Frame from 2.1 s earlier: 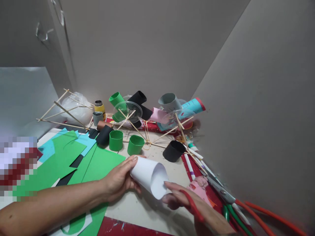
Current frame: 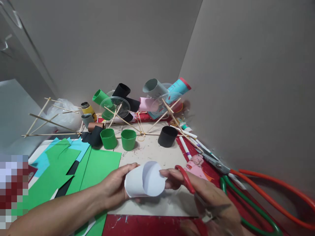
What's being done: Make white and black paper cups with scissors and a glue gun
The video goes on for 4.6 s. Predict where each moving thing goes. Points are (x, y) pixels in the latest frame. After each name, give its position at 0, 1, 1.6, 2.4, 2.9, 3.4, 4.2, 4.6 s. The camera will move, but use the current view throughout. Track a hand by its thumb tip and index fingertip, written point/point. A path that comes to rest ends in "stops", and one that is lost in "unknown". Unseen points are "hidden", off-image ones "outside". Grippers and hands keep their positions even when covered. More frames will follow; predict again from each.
white paper cup: (144, 181) (119, 188) (120, 196) (122, 199) (122, 199) (122, 196) (123, 199) (122, 199)
small red-handled scissors: (196, 199) (160, 185) (153, 187) (154, 191) (153, 191) (157, 185) (155, 191) (154, 191)
left hand: (138, 165)/(145, 169) (128, 154)/(133, 164) (130, 159)/(135, 171) (134, 162)/(139, 174) (133, 162)/(139, 175) (134, 161)/(136, 173) (133, 162)/(137, 175) (131, 162)/(135, 175)
right hand: (173, 214)/(172, 169) (157, 194)/(173, 199) (154, 198)/(161, 199) (154, 201)/(161, 205) (155, 199)/(167, 206) (156, 196)/(168, 203) (154, 203)/(170, 206) (154, 205)/(165, 211)

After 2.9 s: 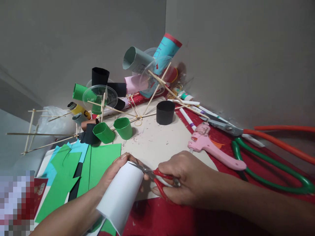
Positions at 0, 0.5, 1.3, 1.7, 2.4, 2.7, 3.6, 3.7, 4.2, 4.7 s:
white paper cup: (121, 197) (120, 193) (122, 196) (121, 196) (123, 196) (126, 197) (130, 199) (130, 200) (131, 201) (129, 198)
small red-handled scissors: (155, 177) (158, 171) (157, 177) (156, 177) (159, 175) (159, 176) (162, 178) (162, 178) (163, 179) (164, 176)
left hand: (127, 155)/(135, 166) (127, 153)/(133, 164) (127, 154)/(134, 166) (126, 155)/(132, 167) (128, 156)/(136, 168) (133, 153)/(141, 170) (136, 154)/(145, 172) (137, 155)/(144, 173) (137, 157)/(145, 175) (134, 153)/(143, 170)
right hand: (158, 185)/(173, 189) (158, 183)/(173, 186) (158, 189)/(175, 189) (158, 191)/(171, 194) (170, 184)/(183, 185) (172, 187)/(181, 188) (177, 187)/(188, 188) (177, 188)/(187, 188) (177, 187)/(190, 187) (175, 184)/(187, 185)

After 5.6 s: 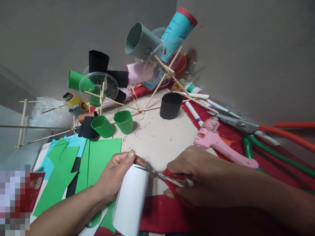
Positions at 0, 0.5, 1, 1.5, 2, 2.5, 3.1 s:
left hand: (136, 151)/(144, 171) (136, 151)/(144, 170) (137, 154)/(147, 174) (137, 153)/(146, 173) (137, 154)/(146, 177) (139, 154)/(147, 176) (138, 151)/(146, 174)
right hand: (177, 186)/(191, 188) (180, 186)/(192, 192) (179, 191)/(194, 192) (180, 191)/(196, 196) (182, 188)/(194, 193) (180, 191)/(192, 193) (180, 191)/(193, 188)

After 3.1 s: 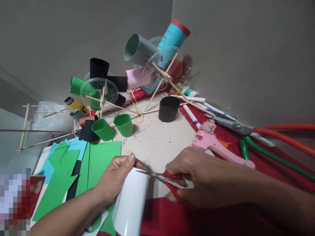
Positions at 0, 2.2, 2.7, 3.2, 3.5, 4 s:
white paper cup: (131, 201) hidden hidden (130, 172) (126, 146) (126, 146)
small red-handled scissors: (164, 178) hidden hidden (118, 224) (138, 180) outside

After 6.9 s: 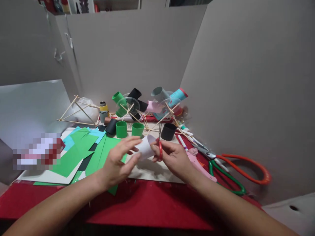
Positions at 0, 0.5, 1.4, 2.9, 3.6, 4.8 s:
white paper cup: (146, 147) (138, 144) (119, 130) (126, 145) (128, 145) (132, 148)
small red-handled scissors: (160, 149) (160, 136) (143, 158) (140, 155) (143, 157) (146, 161)
left hand: (139, 153)/(143, 142) (141, 153)/(130, 133) (113, 135)/(126, 134) (121, 140)/(133, 145) (123, 142)/(131, 144) (127, 145)/(134, 146)
right hand: (150, 148)/(150, 151) (151, 131)/(144, 139) (139, 162)/(148, 169) (142, 159)/(145, 157) (144, 159)/(149, 161) (147, 164)/(153, 166)

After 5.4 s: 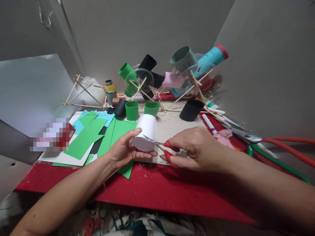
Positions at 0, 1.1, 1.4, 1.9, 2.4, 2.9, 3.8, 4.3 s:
left hand: (141, 130)/(150, 133) (144, 131)/(151, 134) (144, 132)/(151, 136) (145, 132)/(151, 136) (145, 132)/(151, 137) (145, 132)/(151, 137) (146, 134)/(150, 136) (140, 129)/(147, 131)
right hand: (167, 152)/(175, 155) (169, 153)/(176, 155) (169, 153)/(178, 157) (170, 153)/(179, 156) (169, 152)/(176, 157) (169, 153)/(178, 157) (170, 155)/(179, 160) (169, 152)/(169, 151)

